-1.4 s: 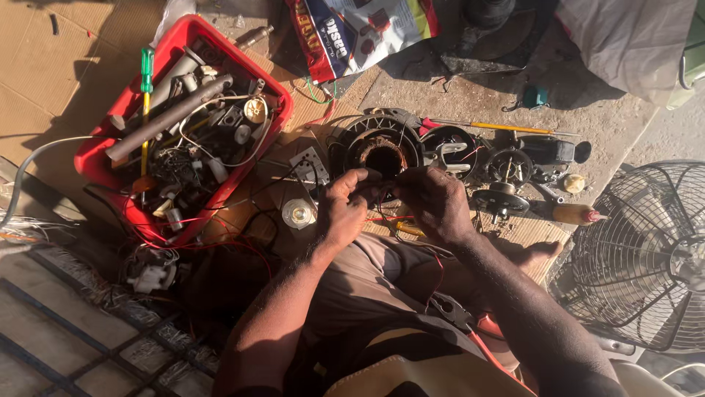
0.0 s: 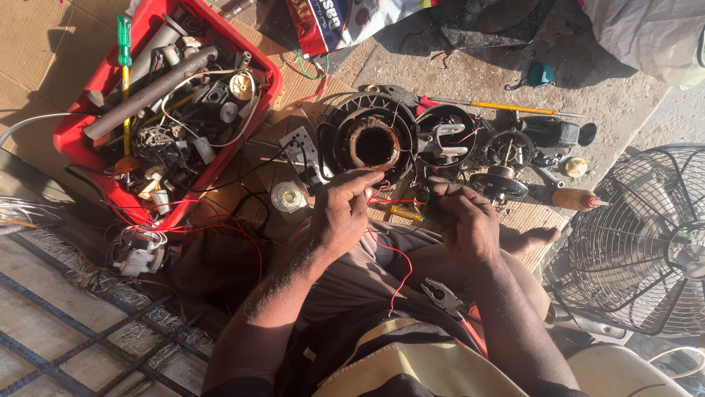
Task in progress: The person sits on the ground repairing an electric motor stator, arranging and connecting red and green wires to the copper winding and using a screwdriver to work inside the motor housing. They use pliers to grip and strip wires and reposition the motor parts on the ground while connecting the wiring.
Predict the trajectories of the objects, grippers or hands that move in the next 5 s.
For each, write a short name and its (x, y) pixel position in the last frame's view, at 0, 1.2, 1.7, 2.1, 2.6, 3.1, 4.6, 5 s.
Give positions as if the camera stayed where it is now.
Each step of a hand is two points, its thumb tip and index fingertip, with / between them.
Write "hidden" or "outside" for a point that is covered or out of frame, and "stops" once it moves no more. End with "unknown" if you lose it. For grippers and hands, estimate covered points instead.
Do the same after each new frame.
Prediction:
red and green motor lead wires: (380, 237) (419, 232) (419, 208) (400, 210) hidden hidden (409, 211) (417, 209)
left hand: (364, 188)/(380, 172) (418, 185)/(406, 176) (420, 162)/(431, 168) (411, 149)/(418, 158) (421, 135)/(427, 145) (423, 133)/(430, 143) (418, 158)/(428, 165) (409, 162)/(421, 157)
right hand: (444, 193)/(439, 187) (448, 206)/(440, 203) (432, 213)/(422, 190) (402, 212)/(395, 196) (396, 157)/(390, 144) (396, 174)/(396, 170) (426, 206)/(412, 205) (433, 220)/(415, 195)

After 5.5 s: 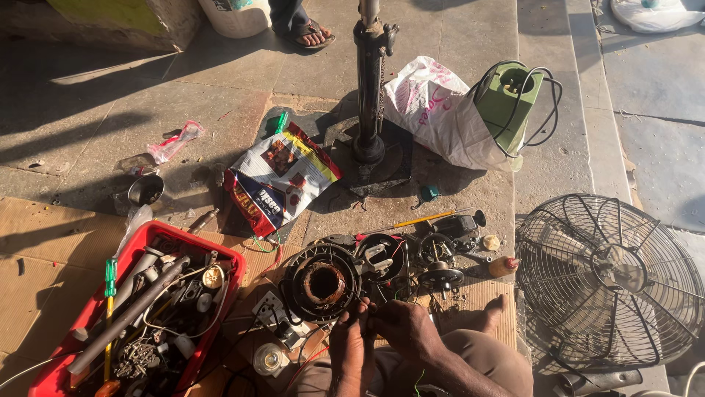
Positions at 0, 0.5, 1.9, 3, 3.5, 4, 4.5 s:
red-handled pliers: outside outside outside hidden hidden (512, 358) outside
red and green motor lead wires: (370, 329) (373, 332) (387, 340) (396, 353) (360, 353) (347, 364) (345, 382)
left hand: (360, 298)/(366, 290) (368, 302)/(370, 299) (374, 311)/(376, 307) (364, 322)/(370, 314) (343, 326)/(342, 321) (338, 345)/(336, 340) (336, 370)/(335, 366)
right hand: (372, 321)/(376, 315) (378, 329)/(376, 322) (391, 321)/(396, 330) (433, 370)/(432, 358) (429, 372)/(426, 367) (508, 389)/(498, 392) outside

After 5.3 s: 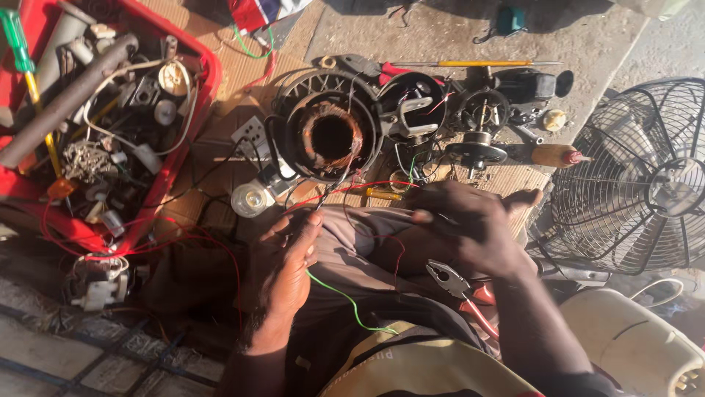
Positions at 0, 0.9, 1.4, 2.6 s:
red and green motor lead wires: (325, 226) (320, 200) (357, 174) (394, 182)
left hand: (316, 219)/(317, 214) (309, 199)/(311, 193) (344, 153)/(338, 153) (351, 163)/(343, 151)
right hand: (426, 220)/(419, 202) (342, 167)/(334, 162) (354, 167)/(336, 152) (426, 160)/(421, 136)

